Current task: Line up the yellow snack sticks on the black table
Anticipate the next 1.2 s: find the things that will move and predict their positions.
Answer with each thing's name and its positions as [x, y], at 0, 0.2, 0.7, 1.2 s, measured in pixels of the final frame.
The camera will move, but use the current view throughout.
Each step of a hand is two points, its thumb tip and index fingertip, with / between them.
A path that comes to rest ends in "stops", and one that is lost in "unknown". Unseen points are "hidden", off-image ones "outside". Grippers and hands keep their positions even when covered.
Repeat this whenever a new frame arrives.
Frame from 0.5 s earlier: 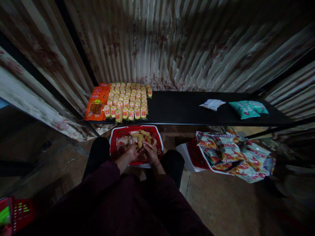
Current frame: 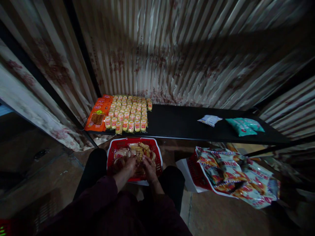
bunch of yellow snack sticks: [139, 159] [141, 155] [143, 152] [149, 145]
right hand: [143, 158]/[143, 156] [143, 158]/[143, 157] [144, 157]/[146, 156] [148, 150]/[148, 148]

